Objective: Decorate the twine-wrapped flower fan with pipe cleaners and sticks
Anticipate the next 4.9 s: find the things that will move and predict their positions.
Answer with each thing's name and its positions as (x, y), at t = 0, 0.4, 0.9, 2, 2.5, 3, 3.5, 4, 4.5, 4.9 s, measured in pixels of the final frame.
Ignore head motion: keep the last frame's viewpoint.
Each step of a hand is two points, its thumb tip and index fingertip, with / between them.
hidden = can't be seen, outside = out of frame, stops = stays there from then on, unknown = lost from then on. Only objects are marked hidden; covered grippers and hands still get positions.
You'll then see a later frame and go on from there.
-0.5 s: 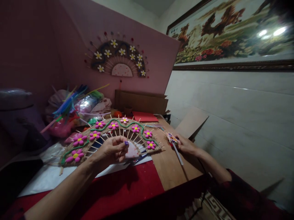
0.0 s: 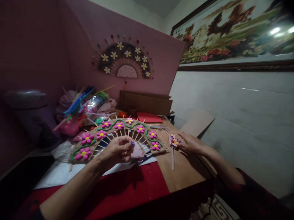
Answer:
small purple pipe cleaner ball: (133, 144) (125, 128) hidden hidden (149, 113) (150, 114) (150, 115) (154, 116) (154, 119) (154, 119)
left hand: (134, 143)/(132, 145) (128, 127)/(124, 129) (127, 112)/(128, 113) (136, 115)/(137, 114) (149, 113)/(148, 113) (146, 115)/(147, 115) (151, 116)/(149, 116) (154, 117)/(152, 117) (154, 120)/(153, 121) (154, 120)/(153, 122)
right hand: (177, 144)/(174, 136) (147, 140)/(143, 134) (151, 134)/(148, 134) (151, 124)/(149, 127) (156, 116)/(154, 117) (153, 119)/(150, 120) (158, 117)/(155, 119) (155, 120)/(156, 116) (155, 121)/(155, 119) (154, 121)/(155, 120)

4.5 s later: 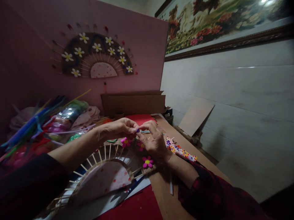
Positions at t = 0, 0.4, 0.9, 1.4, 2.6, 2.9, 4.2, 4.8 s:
left hand: (137, 132)/(137, 132) (137, 132)/(137, 133) (139, 128)/(136, 131) (139, 129)/(138, 133) (130, 120)/(126, 121) (135, 123)/(132, 122) (131, 125)/(133, 122) (130, 126)/(134, 124)
right hand: (139, 133)/(139, 130) (138, 133)/(140, 131) (141, 131)/(141, 130) (141, 131)/(140, 129) (142, 130)/(143, 128) (143, 133)/(142, 135) stops

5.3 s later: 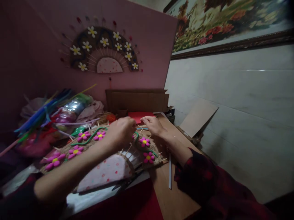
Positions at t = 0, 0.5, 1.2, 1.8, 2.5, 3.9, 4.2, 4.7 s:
left hand: (135, 128)/(136, 130) (148, 163)/(151, 157) (127, 166)/(129, 159) (127, 165)/(130, 160) stops
right hand: (142, 118)/(141, 124) (134, 120)/(135, 125) (133, 123)/(136, 126) (132, 125)/(134, 123) (132, 124)/(135, 122) (132, 122)/(136, 125) (132, 122)/(134, 124) (133, 123)/(133, 123)

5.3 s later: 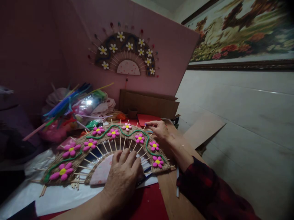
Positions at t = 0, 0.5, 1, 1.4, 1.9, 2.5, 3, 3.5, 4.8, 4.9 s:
light blue pipe cleaner: hidden hidden hidden hidden hidden hidden (155, 132) (164, 111) (167, 130) (167, 132)
left hand: (140, 165)/(141, 162) (140, 165)/(141, 162) (140, 165)/(141, 161) (140, 166)/(141, 161) (142, 167)/(144, 160) (147, 176)/(147, 171) (145, 174)/(145, 174) (143, 174)/(144, 175) (136, 157)/(136, 156) (137, 157)/(135, 160)
right hand: (147, 125)/(144, 124) (149, 125)/(145, 123) (150, 125)/(145, 124) (152, 125)/(147, 123) (157, 121)/(159, 125) (162, 122)/(163, 125) (156, 132)/(155, 134) (165, 117)/(162, 115) (154, 139)/(155, 138) (155, 138)/(156, 137)

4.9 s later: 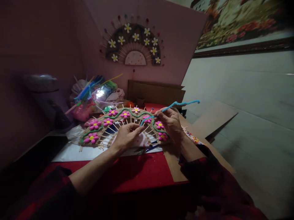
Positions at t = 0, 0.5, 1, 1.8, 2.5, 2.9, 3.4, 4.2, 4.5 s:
light blue pipe cleaner: (169, 107) (170, 129) (175, 120) (179, 120) (179, 122) (182, 132) (184, 139) (185, 144) (187, 147)
right hand: (159, 112)/(159, 112) (145, 125)/(144, 126) (145, 122)/(145, 125) (145, 122)/(145, 125) (144, 125)/(144, 125) (142, 128)/(144, 128) (143, 127)/(144, 127) (142, 130)/(144, 129) (142, 131)/(142, 132)

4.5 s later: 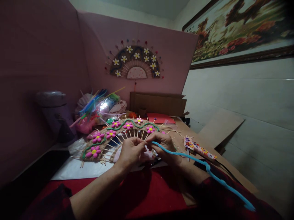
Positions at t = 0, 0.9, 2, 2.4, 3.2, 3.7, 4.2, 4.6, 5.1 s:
light blue pipe cleaner: (198, 160) (196, 156) (201, 152) (198, 154) (187, 169) (195, 165) (194, 166) (184, 174) (189, 168)
left hand: (149, 143)/(147, 146) (146, 140)/(145, 141) (151, 141)/(148, 148) (152, 142)/(148, 149) (146, 137)/(144, 142) stops
right hand: (147, 143)/(147, 144) (148, 140)/(151, 139) (150, 138)/(153, 138) (150, 138)/(152, 139) (148, 140)/(147, 140) stops

